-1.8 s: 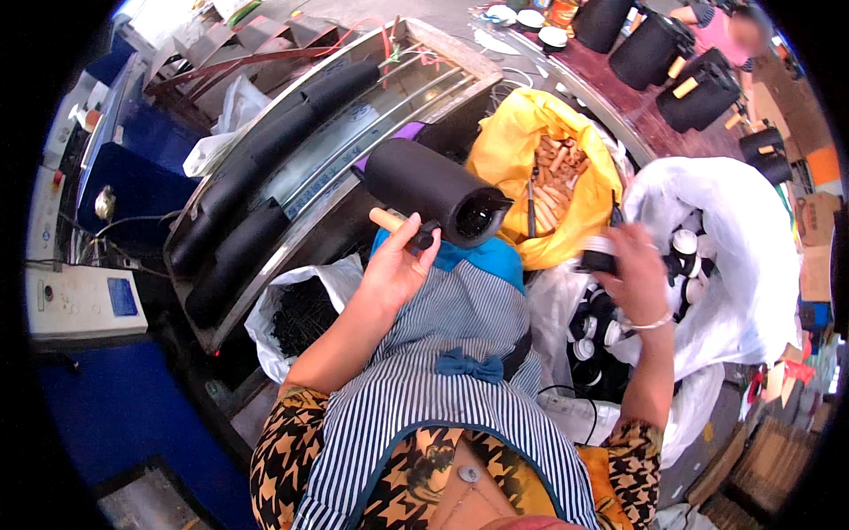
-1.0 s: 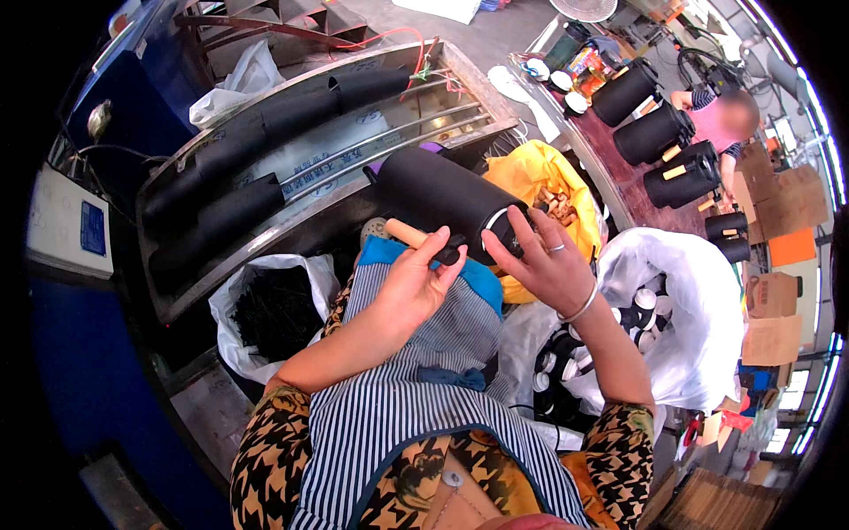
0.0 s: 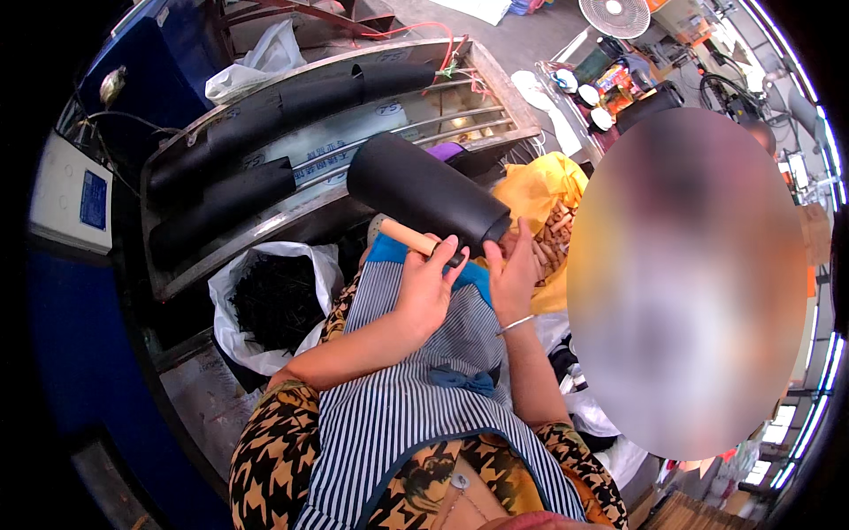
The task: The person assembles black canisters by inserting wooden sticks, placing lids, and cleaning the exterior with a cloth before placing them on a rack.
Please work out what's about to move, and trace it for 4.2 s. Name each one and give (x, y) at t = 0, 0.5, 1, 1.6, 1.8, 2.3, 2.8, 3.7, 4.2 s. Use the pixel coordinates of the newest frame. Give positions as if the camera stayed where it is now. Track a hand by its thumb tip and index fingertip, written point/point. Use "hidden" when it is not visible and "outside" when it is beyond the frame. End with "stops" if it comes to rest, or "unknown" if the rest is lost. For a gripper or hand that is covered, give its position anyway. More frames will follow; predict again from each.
black canister with wooden handle: (424, 192) (312, 157) (396, 204) (477, 193) (478, 189) (477, 216) (480, 227) (532, 267) (680, 232)
black and white lid: (504, 236) hidden hidden hidden hidden hidden hidden (573, 205) hidden
grey and yellow cloth: hidden hidden hidden (451, 241) (431, 229) (452, 271) (424, 189) (494, 248) (521, 273)
left hand: (451, 240)/(441, 241) (299, 220)/(291, 201) (330, 226)/(325, 196) (432, 240)/(421, 207) (419, 239)/(412, 211) (441, 247)/(433, 223) (428, 221)/(439, 227) (551, 229)/(577, 216) (411, 274)/(411, 265)
right hand: (485, 242)/(516, 222) (445, 213)/(446, 213) (582, 293)/(596, 292) (431, 298)/(436, 252) (440, 292)/(436, 257) (521, 225)/(486, 223) (527, 224)/(492, 203) (595, 250)/(591, 255) (690, 231)/(689, 237)

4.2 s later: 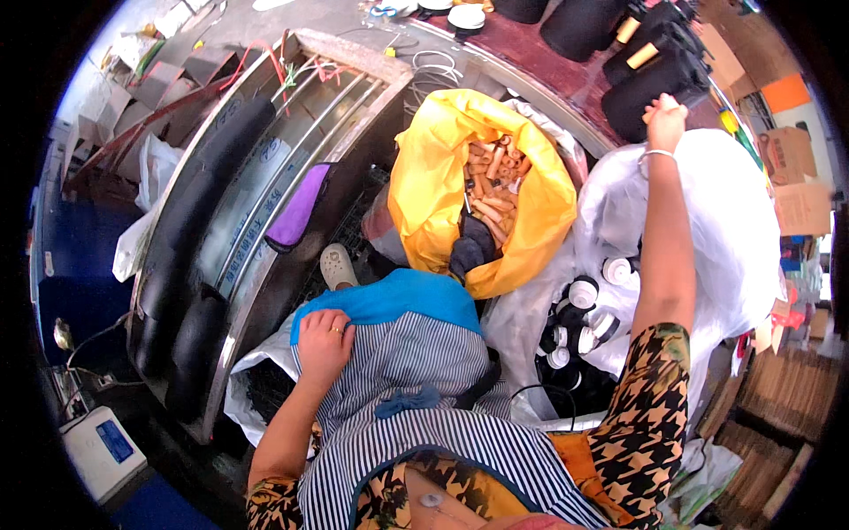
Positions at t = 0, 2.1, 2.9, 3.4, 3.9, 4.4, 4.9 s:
black canister with wooden handle: (650, 95) hidden hidden hidden (676, 84) stops
black canister shell: hidden (259, 453) (264, 433) (279, 451) (269, 483) (266, 433) (253, 435)
left hand: (352, 332)/(346, 325) (266, 466)/(267, 465) (269, 423)/(265, 420) (283, 446)/(279, 444) (265, 504)/(268, 493) (238, 391)/(253, 388) (230, 414)/(241, 404)

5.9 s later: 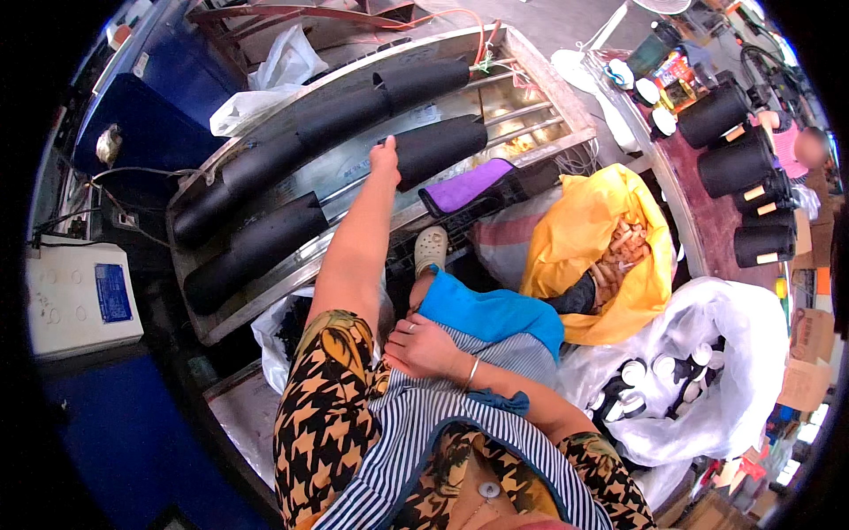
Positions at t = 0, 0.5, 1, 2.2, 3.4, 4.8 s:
black canister shell: (438, 148) (480, 124) stops
black canister shell: hidden hidden hidden (286, 432) hidden (397, 162)
left hand: (389, 136)/(390, 143) (287, 262)/(293, 256) (289, 402)/(295, 396) (292, 425)/(290, 425) (273, 341)/(284, 327) (348, 162)/(336, 164)
right hand: (392, 359)/(400, 353) (387, 348)/(397, 342) (384, 349)/(394, 344) (380, 348)/(384, 343) (324, 409)/(295, 391) (399, 341)/(407, 339)

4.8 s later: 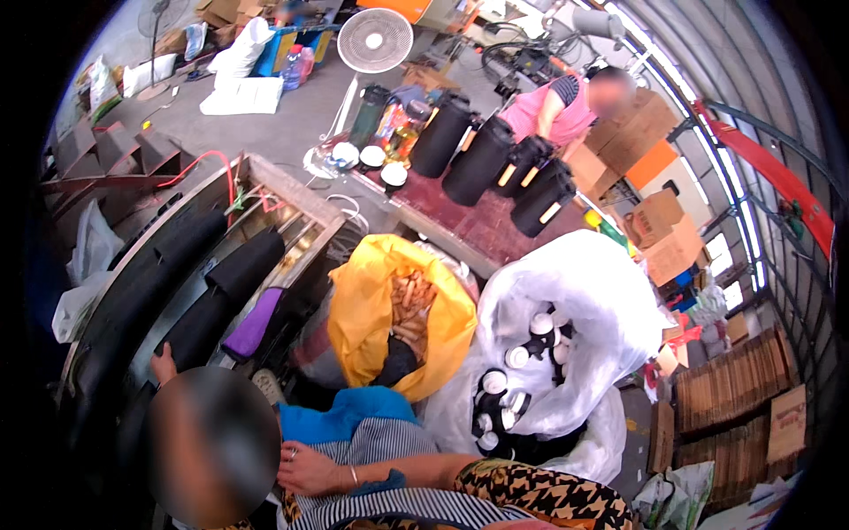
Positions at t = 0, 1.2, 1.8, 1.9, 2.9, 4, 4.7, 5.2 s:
grey and yellow cloth: (397, 362) (397, 362) (397, 362) (397, 362) (395, 349) (218, 447) (267, 373) (370, 393)
black canister shell: hidden (98, 403) (104, 419) (104, 419) (152, 461) (190, 502) (229, 471) (295, 431)
left hand: (164, 343)/(156, 348) (89, 404)/(79, 385) (91, 440)/(73, 420) (96, 441)/(78, 421) (124, 424)/(105, 417) (252, 514)/(247, 517) (265, 498)/(253, 510) (223, 453)/(245, 439)
right hand: (284, 485)/(288, 479) (279, 486)/(282, 480) (283, 490)/(286, 486) (283, 490)/(286, 485) (387, 361)/(393, 357) (202, 427)/(190, 375) (264, 349)/(247, 330) (344, 350)/(299, 360)

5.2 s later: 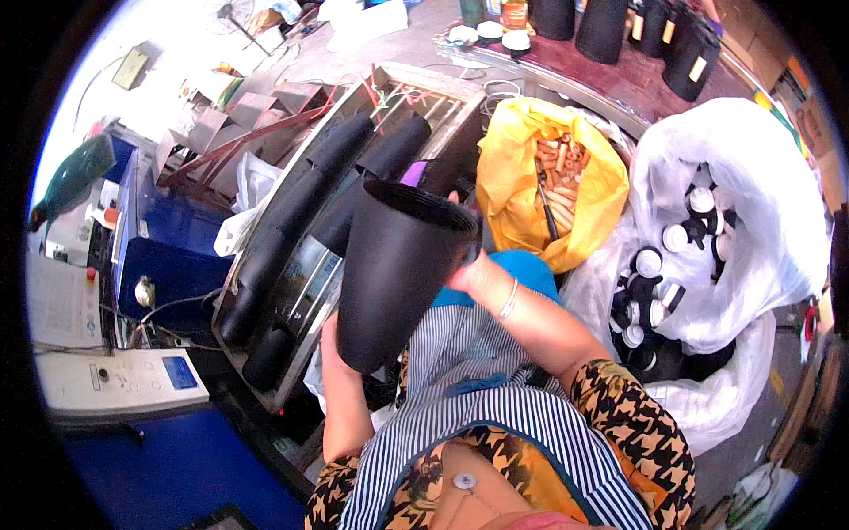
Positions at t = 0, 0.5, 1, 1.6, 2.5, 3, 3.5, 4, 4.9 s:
grey and yellow cloth: (471, 236) (616, 185) (595, 192) stops
black canister shell: (398, 272) (464, 296) (467, 289) (467, 307) (476, 307) (517, 346) (513, 321) (502, 325) (457, 292)
wooden handle stick: hidden hidden hidden (434, 308) hidden hidden (467, 315) (480, 305) (388, 266)
left hand: (339, 295)/(364, 285) (408, 298)/(403, 284) (411, 300)/(406, 289) (387, 306)/(416, 309) (388, 326)/(400, 319) (439, 333)/(437, 322) (456, 316)/(447, 296) (451, 308)/(446, 284) (366, 290)/(363, 275)
right hand: (453, 196)/(404, 205) (568, 180)/(576, 172) (549, 189)/(553, 180) (440, 321)/(440, 302) (416, 336)/(419, 317) (436, 348)/(456, 351) (635, 335)/(638, 339) (657, 342)/(671, 341) (542, 329)/(543, 270)

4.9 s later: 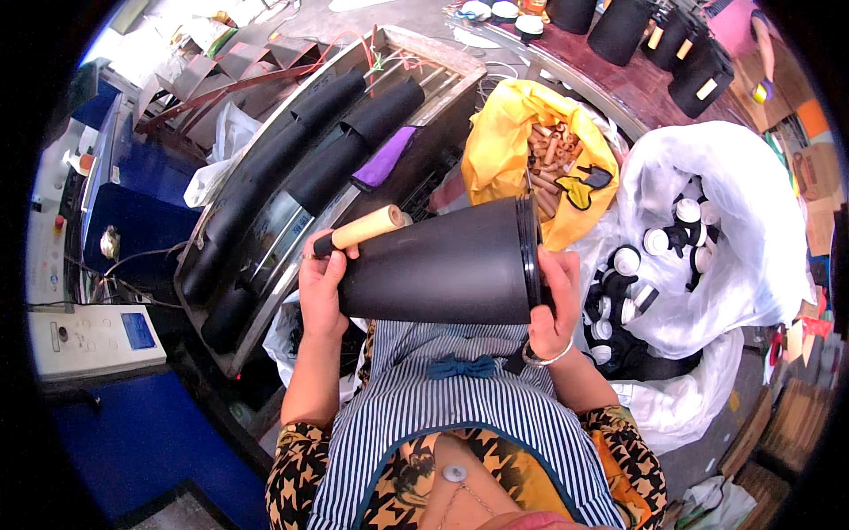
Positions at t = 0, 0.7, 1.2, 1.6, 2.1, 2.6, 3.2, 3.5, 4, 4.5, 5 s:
black canister shell: (438, 262) (473, 240) (477, 277) (456, 244) (486, 229) (472, 223) (448, 214) (451, 209) (456, 157) (645, 71) (676, 69)
wooden handle stick: (367, 227) (448, 276) (483, 357) (402, 239) (437, 249) (431, 252) (416, 248) (421, 249) (455, 250) (650, 125) (680, 77)
black round base cap: (533, 258) (556, 235) (547, 259) (492, 180) hidden hidden hidden hidden (379, 117) hidden hidden
black and white lid: hidden hidden hidden hidden (557, 261) (529, 252) (511, 230) (520, 233) (542, 235) (706, 86) (695, 47)
left hand: (342, 250)/(340, 234) (392, 289)/(390, 279) (425, 333)/(430, 327) (401, 264)/(400, 257) (458, 248)/(473, 251) (452, 248)/(460, 254) (438, 238)/(448, 242) (445, 243)/(455, 247) (494, 267)/(488, 255) (454, 234)/(451, 221) (434, 242)/(427, 244)
right hand: (530, 310)/(536, 250) (567, 235)/(543, 208) (560, 233)/(529, 229) (635, 295)/(648, 282) (555, 287)/(580, 239) (546, 277)/(530, 241) (512, 276)/(546, 222) (526, 255)/(559, 197) (541, 241)/(510, 238) (676, 118)/(670, 118) (665, 77)/(676, 85)

